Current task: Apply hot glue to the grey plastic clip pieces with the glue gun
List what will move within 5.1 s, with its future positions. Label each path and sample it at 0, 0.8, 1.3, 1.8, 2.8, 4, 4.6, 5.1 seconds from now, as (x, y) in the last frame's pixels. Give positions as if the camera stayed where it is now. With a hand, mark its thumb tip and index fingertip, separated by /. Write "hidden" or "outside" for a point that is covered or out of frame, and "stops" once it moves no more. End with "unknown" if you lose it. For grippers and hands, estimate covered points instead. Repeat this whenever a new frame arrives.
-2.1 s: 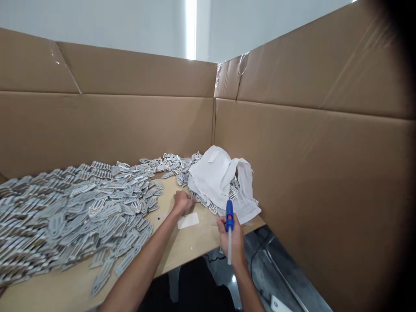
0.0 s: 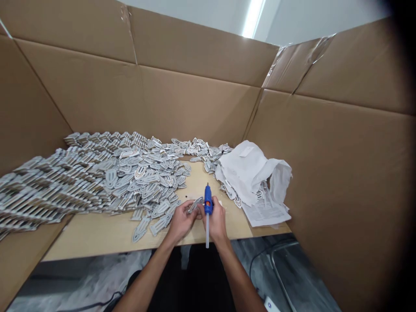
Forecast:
blue hot glue gun: (208, 200) (206, 210) (204, 211) (199, 213) (209, 214) (210, 215) (209, 215) (233, 210)
grey plastic clip: (194, 205) (188, 203) (188, 203) (188, 202) (191, 211) (192, 214) (193, 213) (171, 175)
left hand: (202, 208)/(199, 205) (195, 206)/(193, 203) (194, 206)/(193, 202) (195, 205)/(189, 203) (193, 205)/(191, 209) (194, 209)/(195, 211) (194, 208)/(194, 210) (176, 175)/(169, 173)
right hand: (203, 205)/(206, 208) (199, 212)/(199, 218) (196, 214)/(197, 218) (198, 215)/(198, 216) (203, 219)/(209, 228) (204, 220)/(211, 230) (202, 219)/(209, 229) (227, 209)/(225, 221)

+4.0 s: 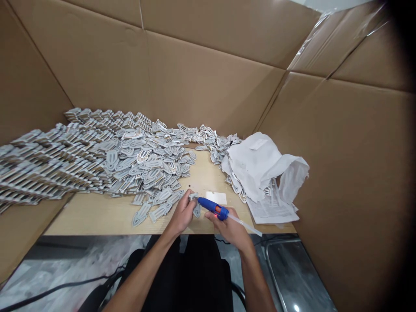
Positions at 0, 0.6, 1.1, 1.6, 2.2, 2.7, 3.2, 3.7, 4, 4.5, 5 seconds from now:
blue hot glue gun: (213, 208) (213, 208) (238, 205) (249, 203) (228, 203) (229, 194) (251, 201) (258, 206) (250, 201) (216, 195) (211, 196)
grey plastic clip: (195, 205) (196, 204) (174, 163) (151, 124) hidden hidden hidden hidden hidden hidden hidden
grey plastic clip: hidden hidden hidden hidden hidden hidden hidden hidden (214, 180) (202, 197) (198, 198)
left hand: (197, 199)/(197, 201) (196, 198)/(197, 200) (180, 162)/(173, 160) (162, 129)/(155, 123) (192, 188)/(194, 186) (226, 190)/(221, 194) (227, 181)/(224, 184) unknown
right hand: (206, 212)/(214, 222) (205, 212)/(211, 222) (232, 204)/(228, 214) (242, 200)/(235, 206) (217, 208)/(219, 207) (218, 197)/(221, 195) (242, 201)/(243, 197) (254, 203)/(251, 208) (242, 199)/(243, 198) (213, 197)/(213, 198) (209, 198)/(208, 198)

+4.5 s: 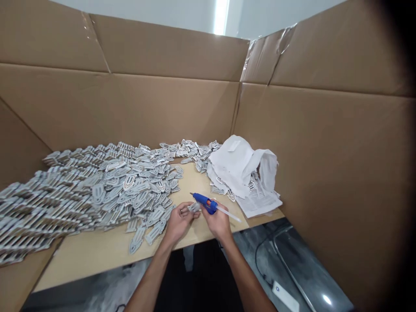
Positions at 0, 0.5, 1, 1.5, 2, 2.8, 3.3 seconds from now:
blue hot glue gun: (205, 203) (201, 205) (205, 203) (201, 210) (199, 211) (204, 204) (206, 215)
grey plastic clip: (193, 208) (189, 210) (187, 204) (185, 205) (183, 205) (185, 204) (187, 214)
left hand: (199, 211)/(195, 205) (197, 210)/(195, 207) (192, 208)/(190, 204) (191, 206)/(188, 203) (190, 206)/(187, 201) (189, 204)/(185, 207) (189, 207)/(188, 210)
right hand: (202, 205)/(203, 206) (199, 208)/(199, 207) (198, 205)/(201, 207) (194, 213)/(194, 212) (193, 214)/(192, 213) (198, 207)/(200, 212) (199, 218)/(208, 225)

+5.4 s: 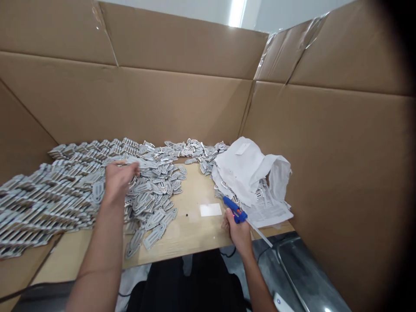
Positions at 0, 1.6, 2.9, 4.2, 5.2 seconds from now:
blue hot glue gun: (235, 210) (255, 210) (203, 209) (200, 220) (202, 220)
grey plastic clip: hidden (218, 189) (192, 216) (184, 211) (187, 213)
right hand: (228, 209)/(226, 223) (244, 211)/(243, 209) (204, 213)/(204, 216) (194, 225)/(193, 225) (198, 224)/(197, 223)

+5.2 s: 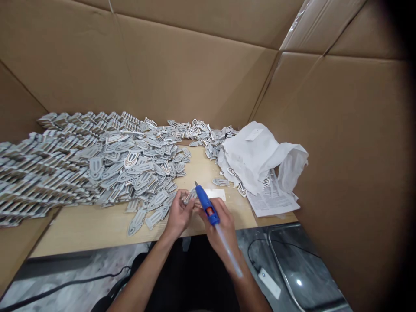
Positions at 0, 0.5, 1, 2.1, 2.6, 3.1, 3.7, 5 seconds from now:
blue hot glue gun: (207, 205) (217, 212) (211, 213) (204, 216) (235, 199) (219, 198) (202, 197) (221, 197)
grey plastic clip: (190, 197) (193, 207) (192, 207) (191, 199) (148, 152) hidden hidden hidden
grey plastic clip: hidden hidden hidden hidden hidden (196, 142) (197, 140) (205, 198)
left hand: (196, 198)/(191, 197) (194, 198)/(193, 203) (195, 200)/(193, 204) (195, 198)/(193, 201) (155, 154)/(153, 150) (173, 147)/(175, 145) (194, 145)/(192, 143) (204, 196)/(206, 189)
right hand: (203, 209)/(202, 208) (208, 216)/(215, 223) (203, 217)/(213, 224) (200, 219)/(205, 224) (227, 198)/(223, 210) unknown

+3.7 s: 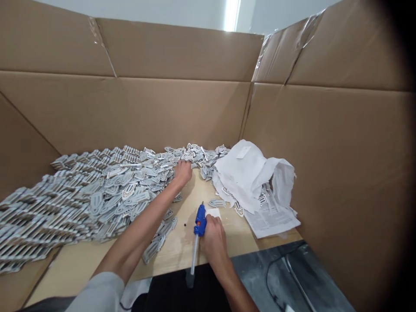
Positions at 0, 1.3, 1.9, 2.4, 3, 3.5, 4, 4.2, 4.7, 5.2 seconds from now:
blue hot glue gun: (200, 221) (216, 220) (217, 224) (215, 221) (208, 226) (205, 226) (210, 233) (207, 237) (206, 237) (203, 238)
grey plastic clip: (192, 165) (198, 224) (200, 228) (199, 232) (193, 237) (188, 239) (187, 231) stops
left hand: (189, 169)/(188, 167) (199, 221)/(201, 213) (206, 230)/(203, 221) (201, 239)/(207, 223) (201, 240)/(205, 227) (202, 237)/(201, 229) (194, 231)/(193, 220) stops
right hand: (209, 230)/(202, 224) (206, 226)/(208, 227) (210, 229)/(213, 231) (207, 230)/(210, 229) (201, 235)/(205, 236) (202, 237)/(204, 231) (203, 241)/(203, 237) (201, 245)/(202, 244) (199, 244)/(200, 242) (195, 245)/(197, 243)

